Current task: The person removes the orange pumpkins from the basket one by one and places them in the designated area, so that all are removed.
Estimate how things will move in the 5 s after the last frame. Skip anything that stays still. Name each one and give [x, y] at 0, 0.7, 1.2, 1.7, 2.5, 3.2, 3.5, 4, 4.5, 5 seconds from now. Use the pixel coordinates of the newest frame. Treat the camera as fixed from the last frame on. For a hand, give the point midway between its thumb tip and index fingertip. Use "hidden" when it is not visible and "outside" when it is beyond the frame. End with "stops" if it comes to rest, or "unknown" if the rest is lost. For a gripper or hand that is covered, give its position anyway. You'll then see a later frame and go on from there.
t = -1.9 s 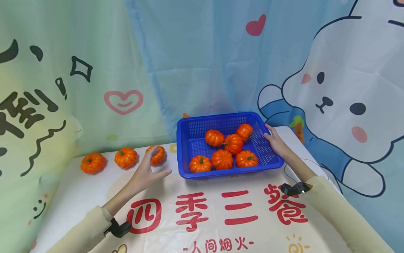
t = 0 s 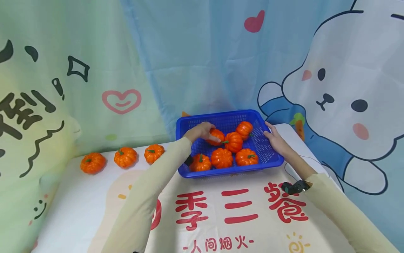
small orange pumpkin: [215, 137] [179, 133] [86, 177] [77, 180] [74, 180] [73, 178] [70, 180] [69, 178] [71, 180] [74, 181]
left hand: [222, 134] [186, 131] [98, 174] [87, 177] [89, 173] [86, 172] [78, 174] [76, 177] [79, 179] [86, 178]

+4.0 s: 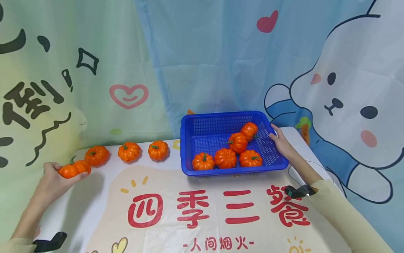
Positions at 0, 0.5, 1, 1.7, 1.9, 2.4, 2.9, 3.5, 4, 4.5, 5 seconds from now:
small orange pumpkin: [75, 170] [76, 172] [80, 173] [92, 181] [92, 181] [90, 185] stops
left hand: [81, 170] [83, 172] [91, 171] [99, 180] [100, 181] [99, 172] [142, 173] [182, 178] [221, 165] [233, 155] [235, 156]

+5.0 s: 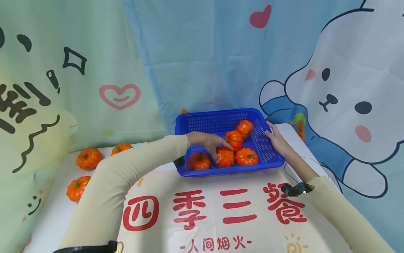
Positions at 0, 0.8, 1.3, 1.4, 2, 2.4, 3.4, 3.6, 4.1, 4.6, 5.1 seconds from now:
small orange pumpkin: [224, 157] [211, 138] [122, 157] [110, 162] [105, 170] [107, 171] [110, 172] [109, 173] stops
left hand: [231, 155] [215, 138] [128, 155] [118, 160] [109, 170] [114, 167] [116, 170] [114, 171] [117, 170] stops

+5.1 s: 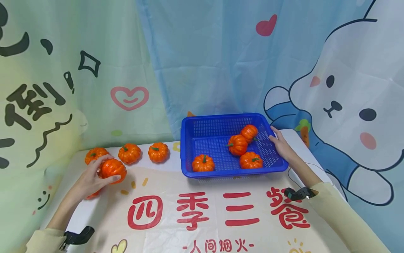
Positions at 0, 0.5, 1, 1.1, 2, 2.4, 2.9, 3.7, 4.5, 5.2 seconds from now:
small orange pumpkin: [114, 171] [116, 171] [113, 171] [112, 171] [114, 172] [117, 172] [117, 172] [126, 180] stops
left hand: [125, 167] [126, 165] [123, 163] [124, 164] [123, 167] [125, 168] [125, 167] [135, 176] [139, 168] [180, 167]

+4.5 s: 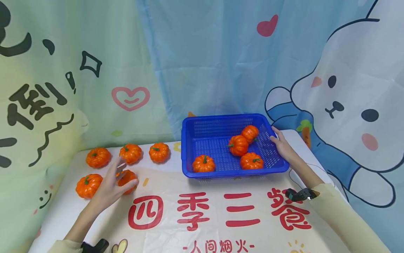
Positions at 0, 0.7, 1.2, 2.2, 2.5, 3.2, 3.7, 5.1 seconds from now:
small orange pumpkin: [251, 134] [251, 134] [251, 134] [251, 132] [252, 127] [204, 172] [183, 173] [155, 173]
left hand: [140, 168] [180, 167] [251, 123] [257, 134] [258, 128] [205, 170] [182, 172] [157, 172]

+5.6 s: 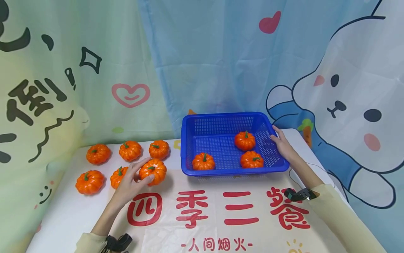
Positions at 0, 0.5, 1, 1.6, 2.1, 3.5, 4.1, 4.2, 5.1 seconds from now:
left hand: [159, 166] [159, 170] [157, 167] [159, 167] [162, 170] [189, 172] [218, 136] [228, 127] [251, 139]

